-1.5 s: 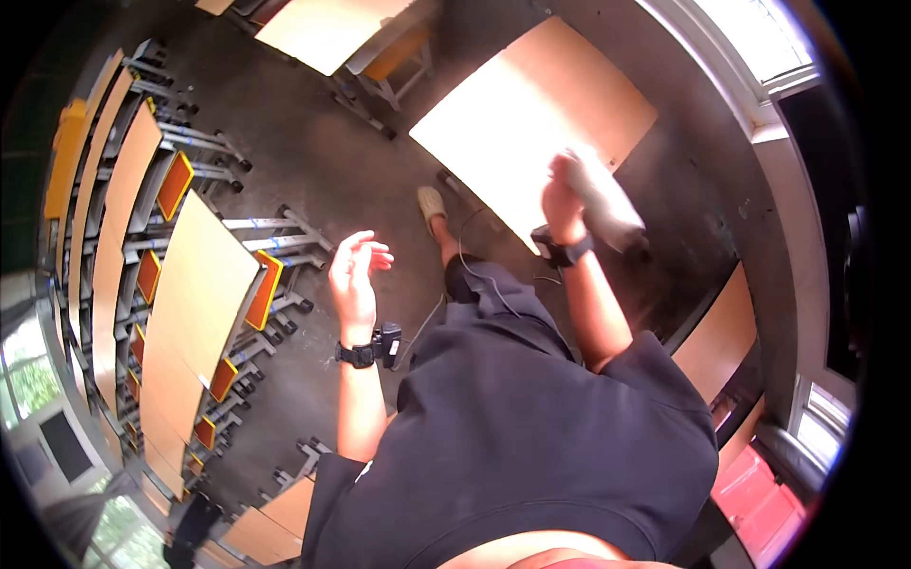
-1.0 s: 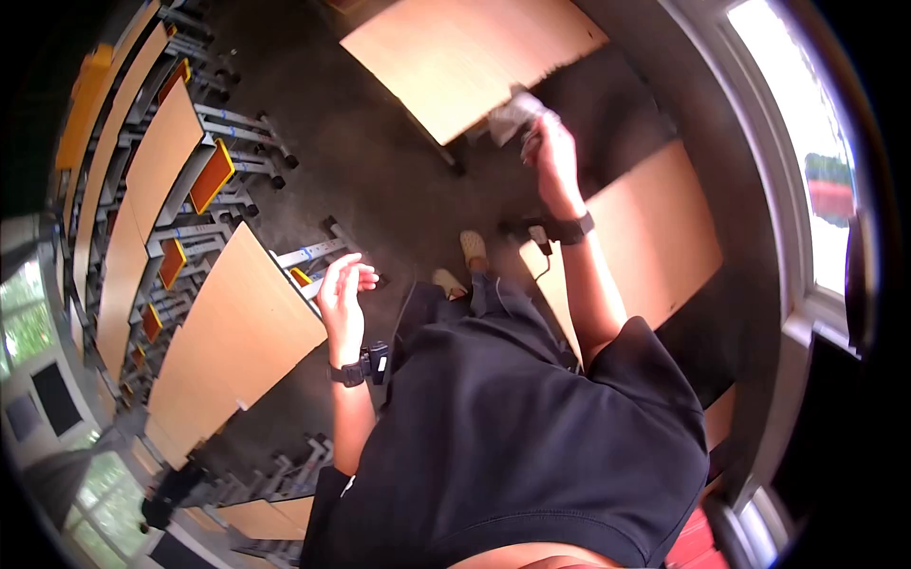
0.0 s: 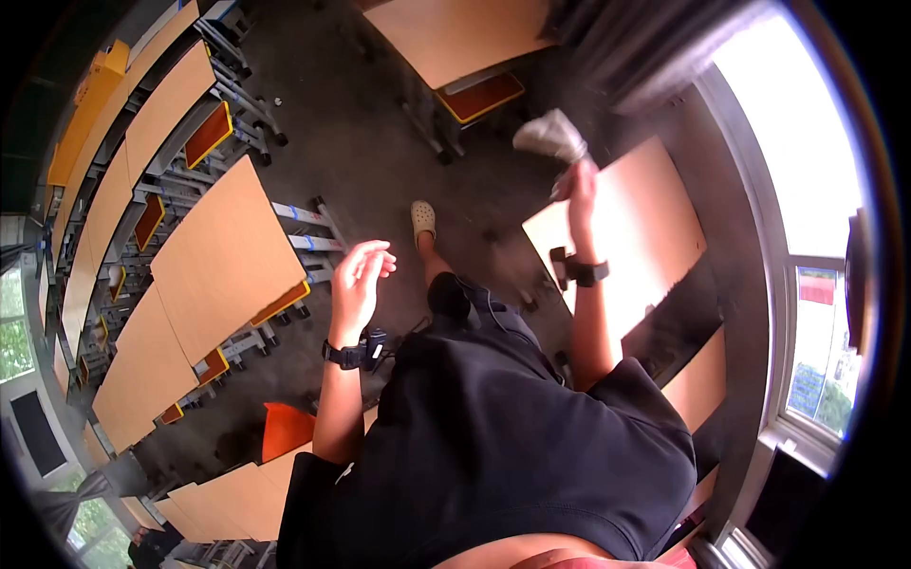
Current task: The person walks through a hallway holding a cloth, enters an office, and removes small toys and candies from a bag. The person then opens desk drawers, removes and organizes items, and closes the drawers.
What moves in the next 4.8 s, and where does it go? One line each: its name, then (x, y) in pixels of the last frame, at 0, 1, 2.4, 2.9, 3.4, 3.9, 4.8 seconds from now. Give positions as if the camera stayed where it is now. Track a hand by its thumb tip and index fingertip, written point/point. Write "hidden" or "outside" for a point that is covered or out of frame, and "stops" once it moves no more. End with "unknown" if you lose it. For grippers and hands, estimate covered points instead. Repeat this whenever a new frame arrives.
grey cleaning cloth: (552, 138) outside outside outside outside outside outside
left hand: (377, 253)/(386, 245) (221, 38)/(227, 37) outside outside outside outside outside
right hand: (582, 165)/(565, 177) outside outside outside outside outside outside

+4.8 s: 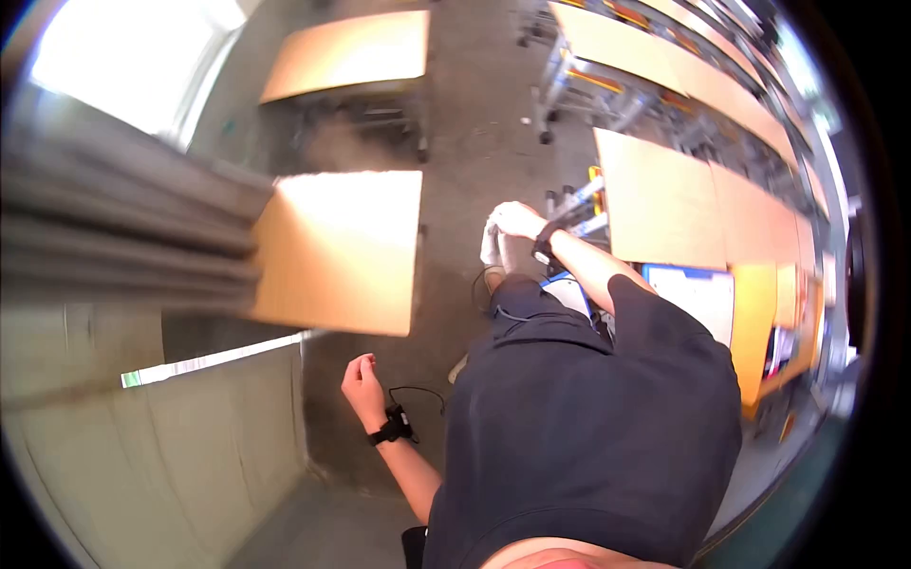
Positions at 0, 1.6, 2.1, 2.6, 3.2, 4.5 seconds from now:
grey cleaning cloth: (492, 243) outside outside outside outside outside
left hand: (367, 360)/(373, 357) outside outside outside outside outside
right hand: (493, 224)/(495, 225) outside outside outside outside outside

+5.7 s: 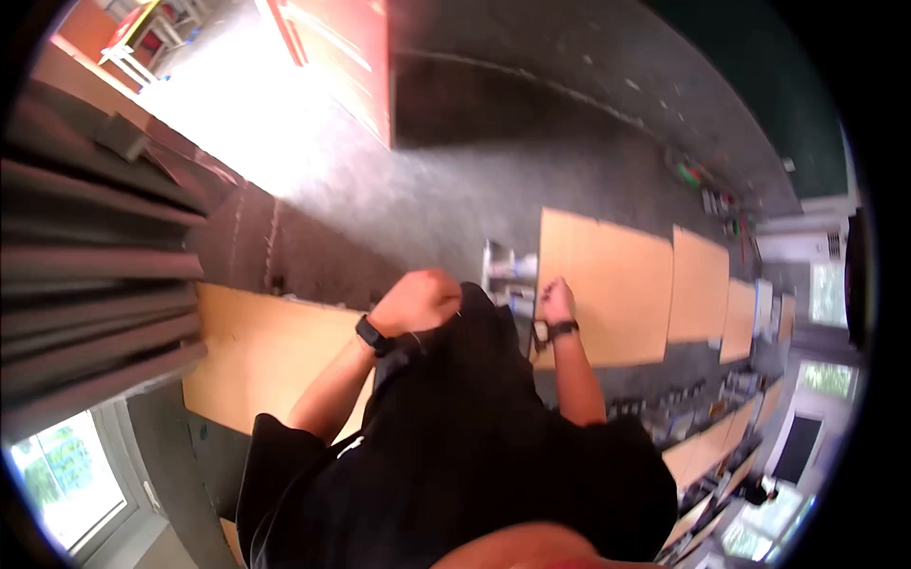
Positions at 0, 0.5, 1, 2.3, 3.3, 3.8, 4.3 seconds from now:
grey cleaning cloth: hidden (370, 96) (254, 51) (87, 215) (73, 372) (89, 419) (118, 530)
left hand: (454, 302)/(452, 301) (345, 67)/(349, 69) (262, 111)/(263, 119) (89, 248)/(94, 249) (75, 425)/(78, 425) (121, 480)/(125, 480) (149, 527)/(150, 525)
right hand: (557, 275)/(551, 281) (341, 70)/(346, 77) (252, 50)/(253, 57) (90, 207)/(94, 203) (66, 361)/(67, 355) (89, 425)/(90, 420) (112, 522)/(112, 518)

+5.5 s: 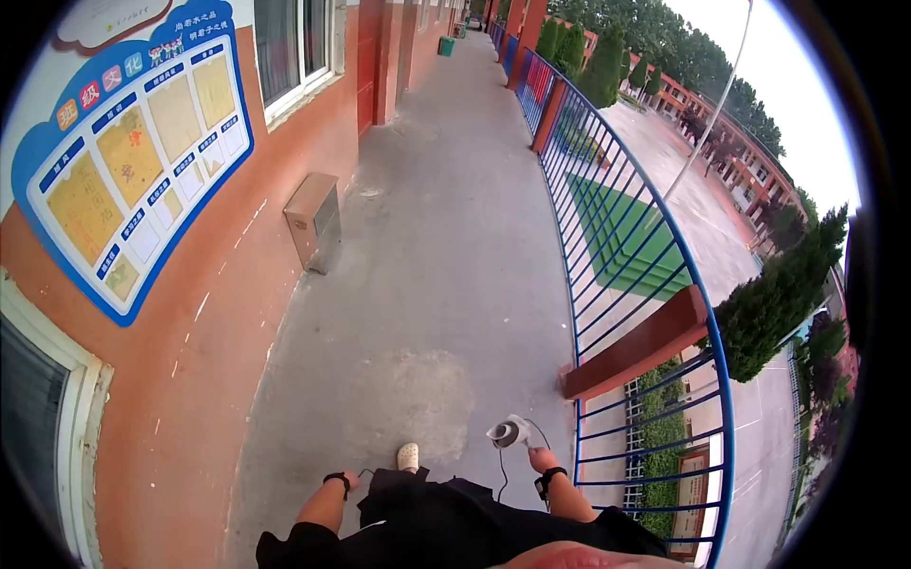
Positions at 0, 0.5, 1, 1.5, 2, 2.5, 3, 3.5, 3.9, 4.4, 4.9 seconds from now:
grey cleaning cloth: (511, 431) (478, 213) (452, 105) (478, 76) (494, 59) (483, 57) (451, 43) (418, 32) (391, 26) (384, 16) (359, 33)
clear plastic strip curtain: hidden (407, 28) (407, 28) (407, 28) (407, 28) (407, 28) (407, 28) (407, 28) (396, 23) (381, 8) hidden
left hand: (357, 484)/(354, 487) (379, 282)/(372, 288) (391, 195)/(386, 200) (413, 126)/(411, 130) (423, 106)/(421, 110) (440, 77)/(439, 80) (421, 77)/(419, 79) (412, 48)/(411, 48) (382, 41)/(381, 41) (367, 37)/(362, 36) (345, 38)/(344, 39)
right hand: (529, 449)/(531, 454) (513, 333)/(514, 344) (465, 114)/(466, 119) (505, 180)/(506, 185) (501, 59)/(500, 62) (488, 55)/(488, 56) (453, 41)/(451, 42) (419, 32)/(418, 31) (393, 25)/(391, 25) (388, 15)/(387, 14) (358, 32)/(357, 32)

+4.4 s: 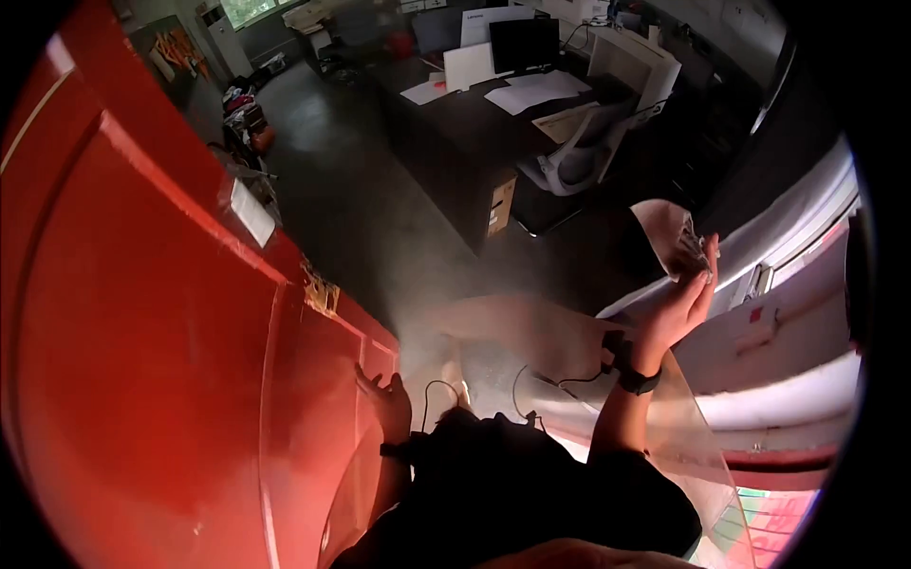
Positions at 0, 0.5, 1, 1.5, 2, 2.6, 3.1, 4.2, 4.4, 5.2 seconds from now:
grey cleaning cloth: (670, 236) (488, 174) (321, 97) (302, 61) (306, 42) (332, 16) (363, 10) (406, 18) (413, 25) (413, 25)
left hand: (393, 377)/(357, 362) (393, 192)/(393, 191) (331, 114)/(314, 109) (299, 67)/(301, 67) (296, 50)/(294, 55) (328, 17)/(328, 19) (361, 9)/(361, 11) (405, 16)/(406, 17) (414, 21)/(415, 23) (411, 26)/(410, 27)
right hand: (706, 274)/(711, 239) (493, 154)/(492, 153) (327, 83)/(321, 89) (304, 49)/(303, 53) (307, 28)/(309, 32) (335, 13)/(336, 16) (366, 8)/(366, 10) (409, 17)/(409, 19) (413, 27)/(413, 29) (410, 21)/(411, 20)

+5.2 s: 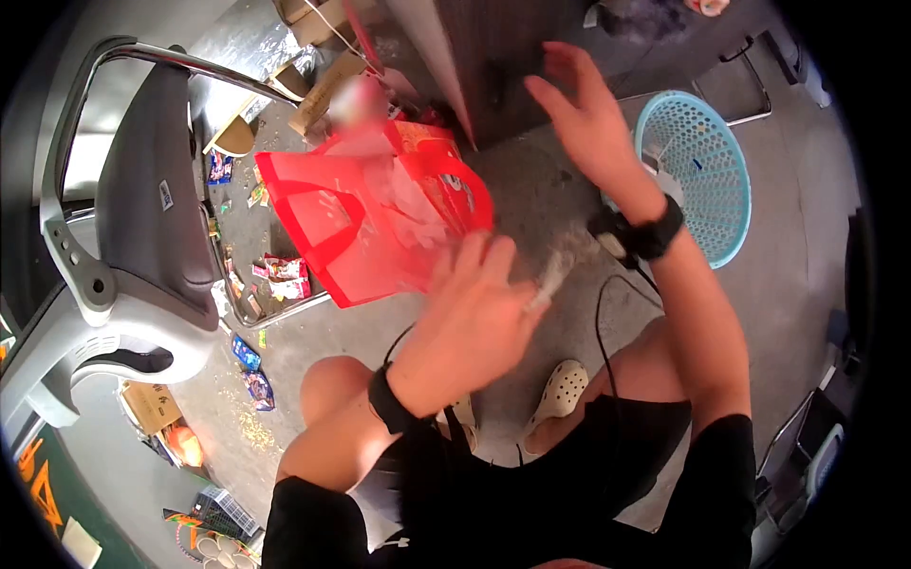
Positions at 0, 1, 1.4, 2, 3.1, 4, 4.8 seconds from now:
grey cleaning cloth: (559, 266) (539, 390) (545, 415) (558, 392) (518, 435) (506, 395) (508, 410)
red bag: (374, 211) (441, 307) (462, 325) (467, 319) (439, 322) (447, 312) (486, 309)
dark wooden cabinet door: (527, 68) (636, 93) (709, 143) (701, 123) (514, 90) (503, 78) (503, 78)
left hand: (537, 309)/(521, 298) (518, 438)/(521, 428) (533, 460)/(529, 455) (532, 447)/(530, 439) (496, 487)/(509, 464) (476, 422)/(486, 402) (435, 393)/(429, 385)
right hand: (535, 79)/(548, 51) (608, 186)/(604, 165) (690, 214)/(686, 188) (651, 221)/(638, 190) (527, 146)/(515, 117) (521, 396)/(512, 375) (545, 382)/(551, 376)

